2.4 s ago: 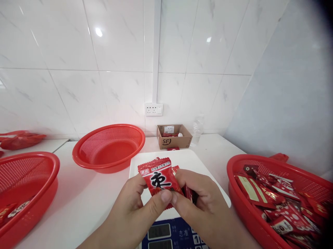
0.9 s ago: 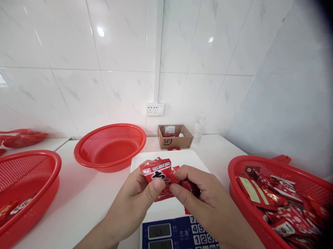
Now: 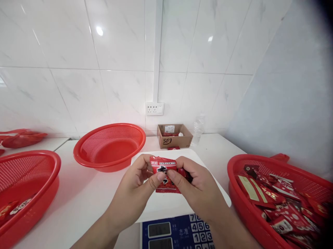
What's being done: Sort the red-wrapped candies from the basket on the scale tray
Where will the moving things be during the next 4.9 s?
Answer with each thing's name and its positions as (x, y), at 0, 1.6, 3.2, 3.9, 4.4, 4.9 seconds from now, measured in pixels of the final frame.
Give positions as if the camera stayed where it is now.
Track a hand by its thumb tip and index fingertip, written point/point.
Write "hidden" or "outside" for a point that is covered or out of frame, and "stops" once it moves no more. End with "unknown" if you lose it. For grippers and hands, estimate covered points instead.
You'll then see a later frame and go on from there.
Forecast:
red jujube packet with large black character: (165, 174) (156, 177) (155, 193) stops
dark red candy with black-and-white picture: (185, 175) (170, 180) (177, 188) stops
red candy with ornate white emblem: hidden hidden hidden (276, 191) (175, 182) (169, 180)
small red candy with pale round mark: hidden hidden hidden (260, 171) (175, 166) (179, 163)
left hand: (164, 169)/(162, 167) (161, 168)/(165, 184) unknown
right hand: (168, 168)/(170, 177) (163, 181)/(168, 196) (261, 220)/(255, 209) (268, 174)/(262, 171) (176, 167)/(172, 162) (178, 163)/(175, 158)

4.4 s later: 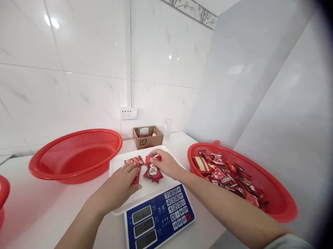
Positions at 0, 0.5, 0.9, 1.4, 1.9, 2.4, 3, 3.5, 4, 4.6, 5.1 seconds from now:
red jujube packet with large black character: (135, 178) (135, 178) (135, 178) (135, 178) (135, 178) (135, 178) (135, 178) (135, 178) (132, 186) (107, 172) (90, 163)
flat red packet with gold lettering: (134, 162) (134, 162) (134, 162) (134, 162) (134, 162) (134, 162) (134, 162) (134, 162) (134, 162) (134, 162) (147, 160)
red candy with ornate white emblem: (152, 169) (147, 169) (143, 169) stops
small red candy with pale round mark: (151, 159) (154, 157) (160, 161) (168, 159) (211, 164) hidden hidden hidden hidden hidden hidden
left hand: (141, 183)/(143, 171) (146, 180)/(151, 170) (138, 167)/(143, 164) (139, 171)/(143, 166) (132, 174)/(135, 164) (135, 177)/(139, 164) (143, 179)/(140, 161) (144, 197)/(139, 168) (135, 186)/(132, 182) (114, 150)/(110, 148) (151, 165)/(147, 159)
right hand: (152, 159)/(149, 157) (154, 156)/(151, 153) (160, 160)/(158, 157) (169, 158)/(167, 156) (207, 163)/(202, 158) (151, 180)/(143, 173) (170, 147)/(165, 139) (203, 144)/(200, 137) (200, 141)/(199, 133) (194, 139)/(191, 136) (190, 140)/(185, 138)

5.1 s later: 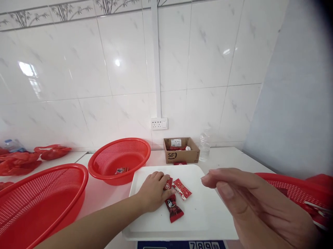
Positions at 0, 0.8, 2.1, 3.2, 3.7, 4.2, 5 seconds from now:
flat red packet with gold lettering: (168, 183) (131, 156) (128, 168) stops
small red sachet with white patterned edge: (182, 189) (182, 189) (159, 169) hidden hidden hidden hidden
left hand: (174, 190)/(171, 179) (134, 150)/(131, 155) (158, 168)/(158, 170) unknown
right hand: (217, 182)/(208, 175) (185, 175)/(176, 167) (183, 178)/(172, 168) (277, 224)/(259, 207) (272, 240)/(276, 232) (261, 230)/(260, 224) (203, 186)/(204, 173)

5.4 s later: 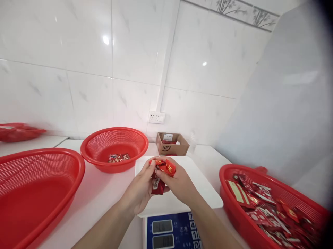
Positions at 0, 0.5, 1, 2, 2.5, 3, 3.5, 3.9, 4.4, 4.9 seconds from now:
orange-red candy with gold characters: (170, 168) (173, 161) (183, 162) (182, 162) (185, 155) (190, 160) (171, 179) stops
red candy with round white logo: hidden hidden hidden hidden (175, 162) (172, 159) (172, 161) (175, 160) (174, 166) (177, 171)
orange-red candy with gold characters: hidden (165, 168) (170, 167) (168, 166) (165, 168) (161, 166) (161, 166) (162, 167) (158, 164) (159, 165)
maroon Sweet Sugar packet: (158, 165) (156, 168) (157, 171) (157, 173) (169, 178) (166, 174) (164, 172) (163, 170) stops
dark red candy with rectangular white label: (158, 185) (152, 184) (152, 186) (159, 194) (158, 192) (155, 188) (155, 188) (156, 192) (152, 186) (152, 188)
left hand: (156, 159)/(163, 159) (153, 158)/(158, 161) (151, 156)/(158, 159) (170, 169)/(169, 169) (166, 167)/(168, 168) (163, 163)/(163, 163) (163, 164)/(163, 164) (166, 167)/(166, 170) (160, 162)/(158, 169) (162, 163)/(158, 171)
right hand: (157, 169)/(154, 160) (162, 162)/(161, 160) (168, 165)/(166, 162) (167, 166)/(164, 163) (177, 156)/(172, 161) (179, 154)/(178, 158) (178, 154)/(170, 156) (171, 164)/(168, 167) (176, 166)/(176, 175) (177, 160)/(172, 159)

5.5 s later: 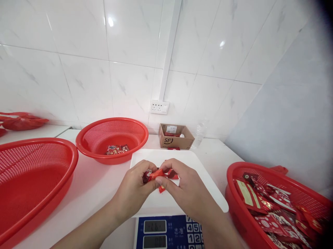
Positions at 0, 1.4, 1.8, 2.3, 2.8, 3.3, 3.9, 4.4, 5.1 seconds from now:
orange-red candy with gold characters: (158, 174) (172, 186) stops
orange-red candy with gold characters: hidden (150, 172) (157, 174) (164, 177) (188, 172) (179, 164) (186, 173) hidden hidden
maroon Sweet Sugar packet: (148, 176) (151, 162) (149, 165) (146, 173) (149, 171) (151, 175) (150, 169) (156, 174) (163, 173)
dark red candy with rectangular white label: hidden (139, 187) (142, 191) (145, 197) (140, 197) (140, 206) (140, 198) (141, 207) (143, 198)
left hand: (160, 177)/(156, 179) (148, 155)/(145, 165) (154, 164)/(151, 167) (156, 167)/(156, 181) (151, 163)/(149, 165) (154, 174)/(148, 159) (153, 167)/(147, 154) (161, 177)/(157, 161) (160, 169)/(157, 173)
right hand: (159, 175)/(158, 176) (168, 164)/(164, 167) (156, 174)/(158, 179) (151, 177)/(163, 187) (179, 167)/(196, 190) (173, 159)/(174, 174) (181, 158)/(185, 168) (164, 172)/(165, 180) (161, 174)/(161, 176)

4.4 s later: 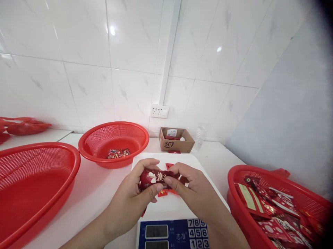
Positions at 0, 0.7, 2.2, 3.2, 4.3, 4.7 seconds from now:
maroon Sweet Sugar packet: (157, 178) (164, 176) (166, 176) (179, 162) (183, 208) (180, 210)
dark red candy with rectangular white label: (143, 210) (145, 202) (140, 213) (140, 180) (159, 174) (158, 177)
left hand: (162, 181)/(158, 164) (161, 173)/(158, 177) (165, 181)/(169, 184) (148, 174)/(142, 154) (155, 174)/(157, 173) (152, 169)/(150, 184)
right hand: (165, 175)/(166, 183) (162, 177)/(162, 179) (163, 178)/(166, 187) (181, 159)/(175, 155) (165, 173)/(165, 183) (161, 179)/(157, 195)

